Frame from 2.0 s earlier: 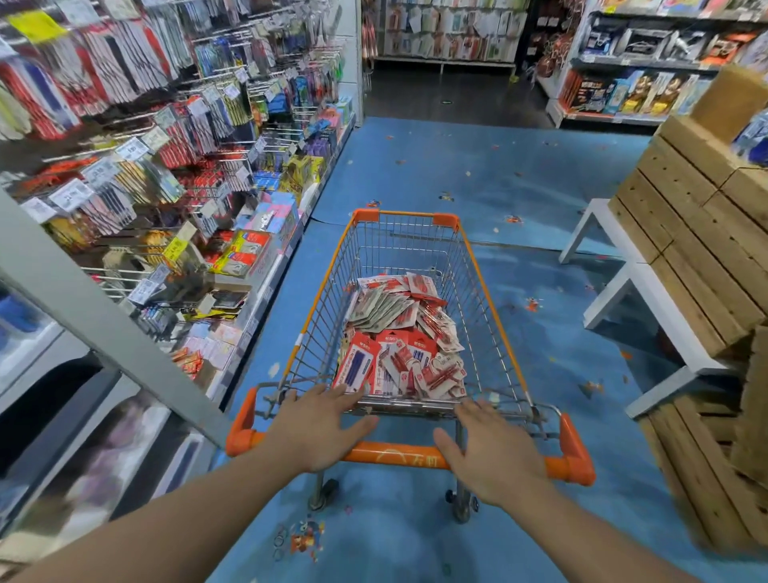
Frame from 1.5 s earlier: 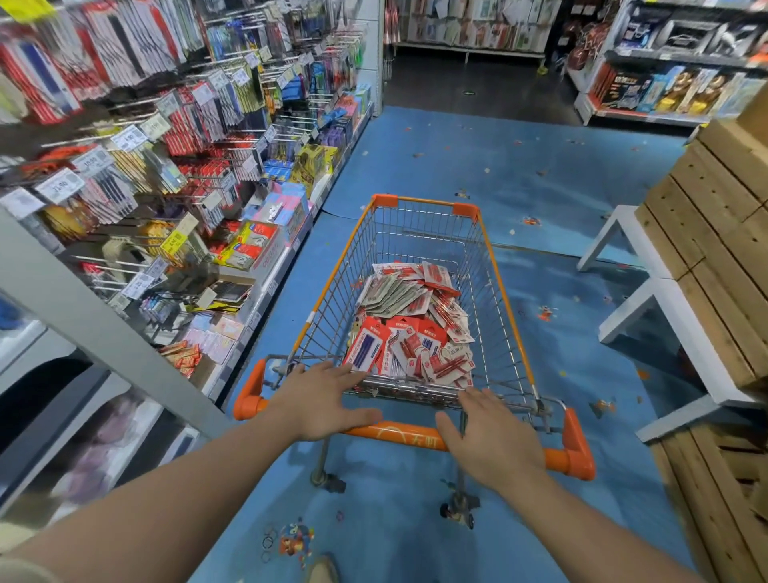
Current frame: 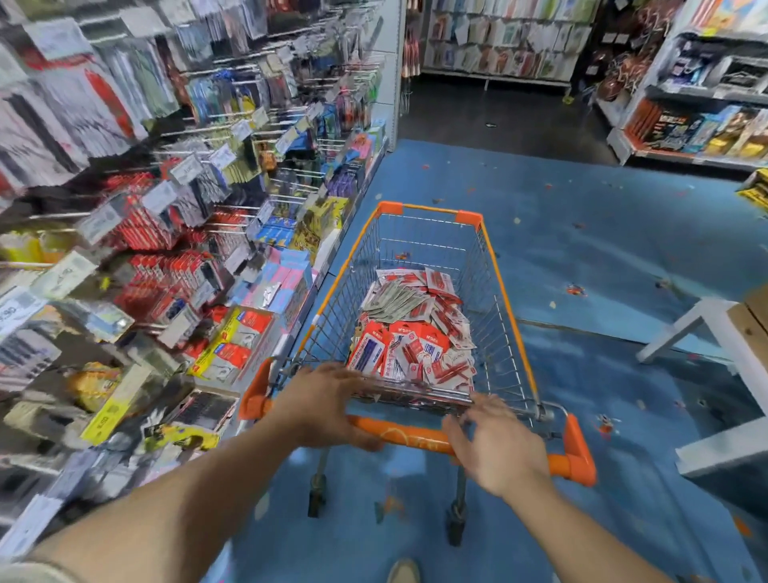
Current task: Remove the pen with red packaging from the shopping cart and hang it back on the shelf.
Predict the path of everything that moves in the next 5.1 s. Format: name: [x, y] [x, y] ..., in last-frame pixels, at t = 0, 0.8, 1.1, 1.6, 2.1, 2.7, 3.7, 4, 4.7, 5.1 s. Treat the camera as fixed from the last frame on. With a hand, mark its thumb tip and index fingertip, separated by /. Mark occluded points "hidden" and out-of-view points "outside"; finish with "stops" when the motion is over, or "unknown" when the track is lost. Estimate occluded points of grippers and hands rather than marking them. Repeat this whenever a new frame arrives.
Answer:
orange-trimmed wire shopping cart: [414, 334] [417, 252] [419, 244] [421, 253] [423, 251] [432, 226] [438, 215] [436, 223] stops
bunch of red gel pen packs: [418, 358] [418, 358] [418, 358] [418, 358] [418, 358] [418, 358] [418, 358] [418, 358] [432, 211] [433, 208]
left hand: [382, 447]/[377, 377] [401, 282]/[384, 276] [399, 268]/[389, 261] [402, 233]/[393, 242] [417, 265]/[420, 224] [430, 219]/[433, 193] [440, 176]/[440, 168] [439, 160]/[435, 169] [428, 176]/[423, 183] [427, 190]/[423, 196]
right hand: [446, 417]/[456, 424] [449, 277]/[452, 289] [450, 267]/[449, 277] [454, 252]/[455, 260] [447, 239]/[452, 243] [455, 205]/[462, 204] [460, 175]/[464, 182] [464, 168]/[463, 174] [430, 213]/[439, 204] [443, 228]/[431, 216]

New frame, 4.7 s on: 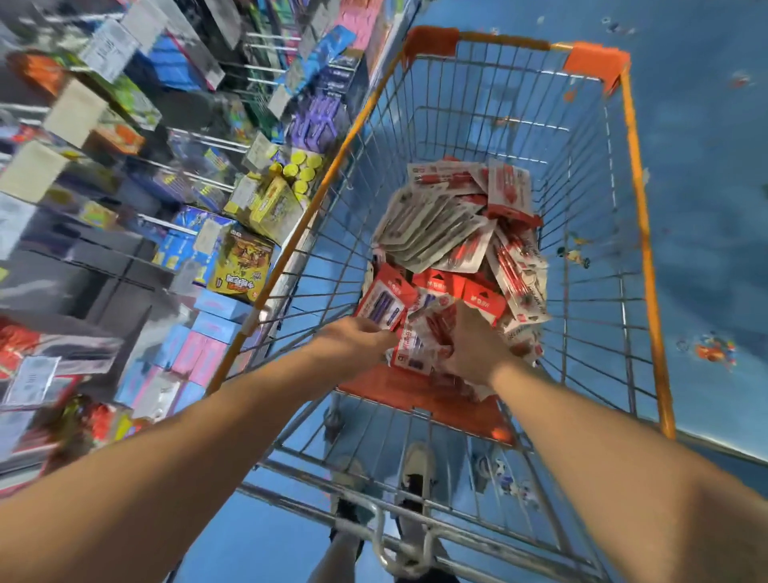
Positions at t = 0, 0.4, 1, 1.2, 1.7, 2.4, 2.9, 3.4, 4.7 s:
bunch of red gel pen packs: [434, 334] [434, 357] [425, 342] [433, 305] [452, 301] [300, 316] outside outside outside
left hand: [405, 334]/[392, 343] [406, 348]/[395, 361] [397, 337]/[385, 359] [397, 314]/[379, 331] [448, 325]/[373, 215] [242, 325]/[215, 262] unknown
right hand: [425, 353]/[460, 300] [455, 381]/[436, 330] [426, 333]/[437, 338] [430, 290]/[442, 300] [472, 198]/[462, 236] [214, 113]/[230, 180] unknown

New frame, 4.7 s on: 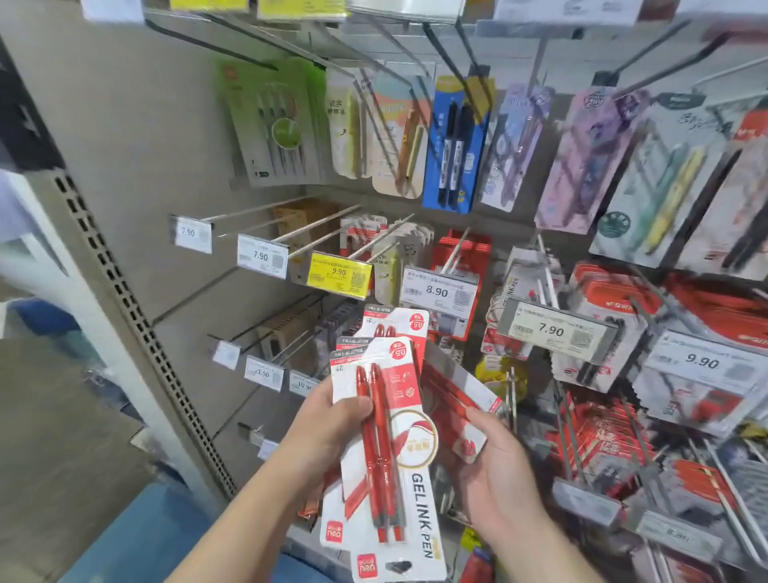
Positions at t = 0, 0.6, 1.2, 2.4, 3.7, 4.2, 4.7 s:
bunch of red gel pen packs: [382, 451] [369, 468] [417, 475] [448, 465] [408, 431] [404, 430] [425, 417]
red gel pen pack: [454, 403] [442, 387] [508, 363] [528, 342] hidden [521, 319] [516, 322]
left hand: [381, 410]/[382, 395] [374, 441]/[407, 424] [434, 442]/[453, 420] [462, 438]/[475, 410] [403, 384]/[409, 378] [399, 382]/[407, 376] [405, 374]/[410, 367]
right hand: [462, 411]/[446, 396] [447, 386]/[435, 380] [523, 346]/[514, 338] [538, 344]/[538, 329] unknown

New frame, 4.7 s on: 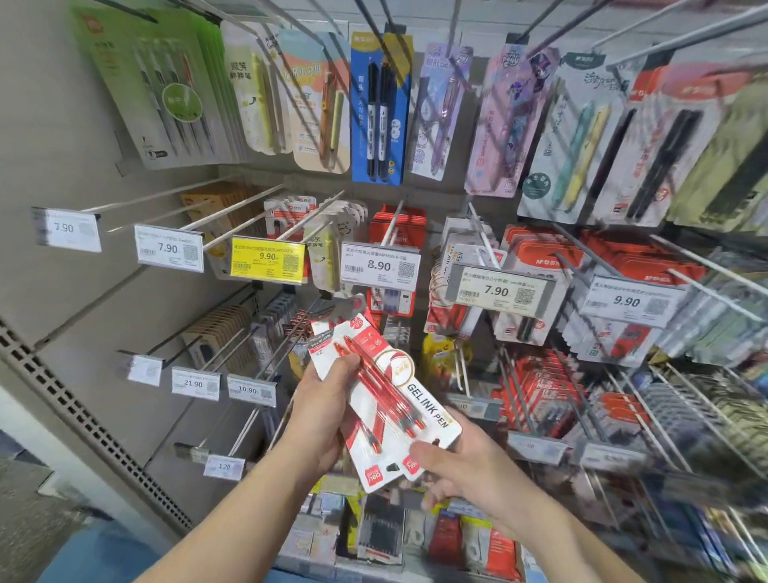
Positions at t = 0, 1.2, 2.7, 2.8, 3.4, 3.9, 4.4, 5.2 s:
bunch of red gel pen packs: [382, 399] [413, 397] [401, 428] [389, 427] [373, 416] [377, 409] [364, 405] [364, 401]
red gel pen pack: hidden hidden [420, 425] [423, 422] [432, 412] [469, 386] [464, 353] [468, 355]
left hand: [356, 358]/[360, 351] [319, 341]/[364, 368] [410, 429]/[423, 425] [406, 428]/[423, 422] [389, 430]/[414, 416] [375, 424]/[415, 401] [358, 423]/[404, 390] [356, 418]/[405, 384]
right hand: [404, 444]/[406, 415] [465, 389]/[441, 379] [437, 345]/[436, 345] [442, 342]/[440, 345] [453, 328]/[447, 334] [476, 322]/[473, 308] [476, 308]/[484, 285] [490, 294]/[497, 284]

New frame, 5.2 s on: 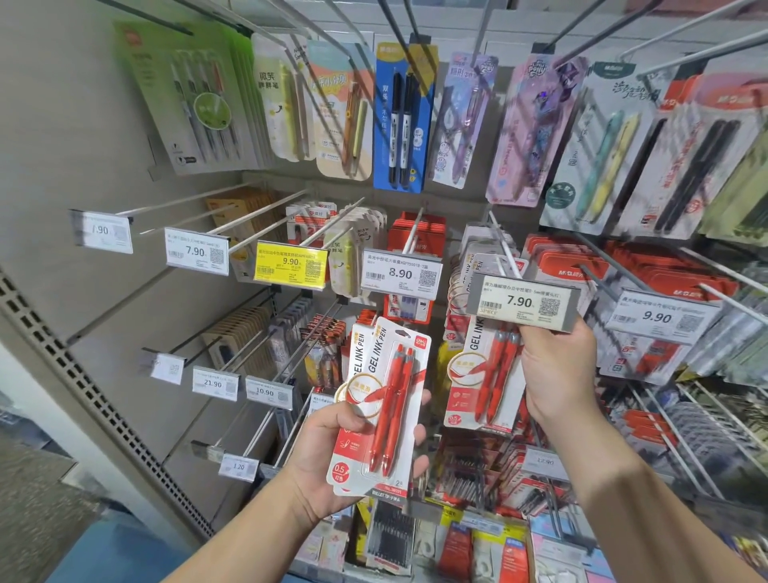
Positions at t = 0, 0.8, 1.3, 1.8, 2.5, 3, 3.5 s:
bunch of red gel pen packs: [382, 409] [393, 405] [412, 404] [420, 407] [446, 427] [439, 429] [443, 438]
red gel pen pack: [490, 367] [487, 329] [499, 319] [495, 309] [506, 287] [506, 287] hidden
red gel pen pack: hidden hidden hidden hidden [512, 433] [516, 400] [523, 385]
left hand: [374, 425]/[423, 393] [385, 418]/[430, 386] [408, 422]/[450, 386] [417, 432]/[464, 398] [465, 472]/[487, 442] [474, 471]/[481, 440] [482, 459]/[490, 447]
right hand: [512, 305]/[520, 295] [504, 317]/[505, 295] [524, 322]/[519, 316] [514, 310]/[517, 303] [502, 360]/[492, 358] [509, 324]/[499, 302] [516, 310]/[512, 285]

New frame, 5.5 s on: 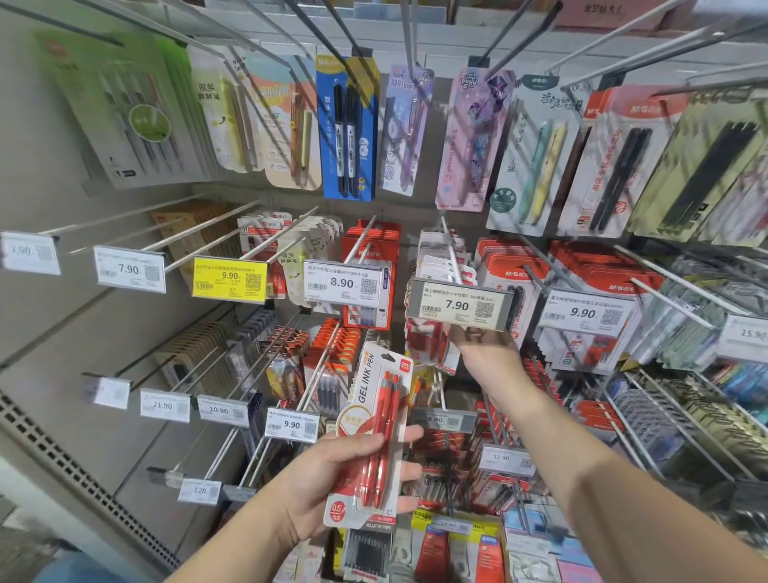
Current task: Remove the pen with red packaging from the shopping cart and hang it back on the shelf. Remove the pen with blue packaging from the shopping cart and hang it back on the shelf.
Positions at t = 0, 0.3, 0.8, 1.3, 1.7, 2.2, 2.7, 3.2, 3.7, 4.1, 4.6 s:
bunch of red gel pen packs: [372, 439] [382, 437] [416, 450] [433, 421] [436, 394] [438, 368] [443, 366] [441, 339] [441, 326] [438, 318] [438, 318]
left hand: [402, 460]/[420, 444] [414, 461]/[435, 442] [438, 487]/[461, 461] [445, 364]/[445, 356] [434, 326]/[438, 324] [442, 312]/[445, 303] [437, 316]/[445, 301] [432, 311]/[437, 305] [398, 315]/[407, 310] [401, 361]/[407, 372] [591, 519]/[610, 548]
right hand: [454, 327]/[463, 326] [477, 341]/[484, 340] [441, 357]/[437, 363] [442, 340]/[440, 338] [446, 328]/[441, 312] [450, 313]/[457, 292] [463, 312]/[456, 299] [464, 326]/[463, 305] [462, 324]/[473, 303] [501, 371]/[490, 371] outside

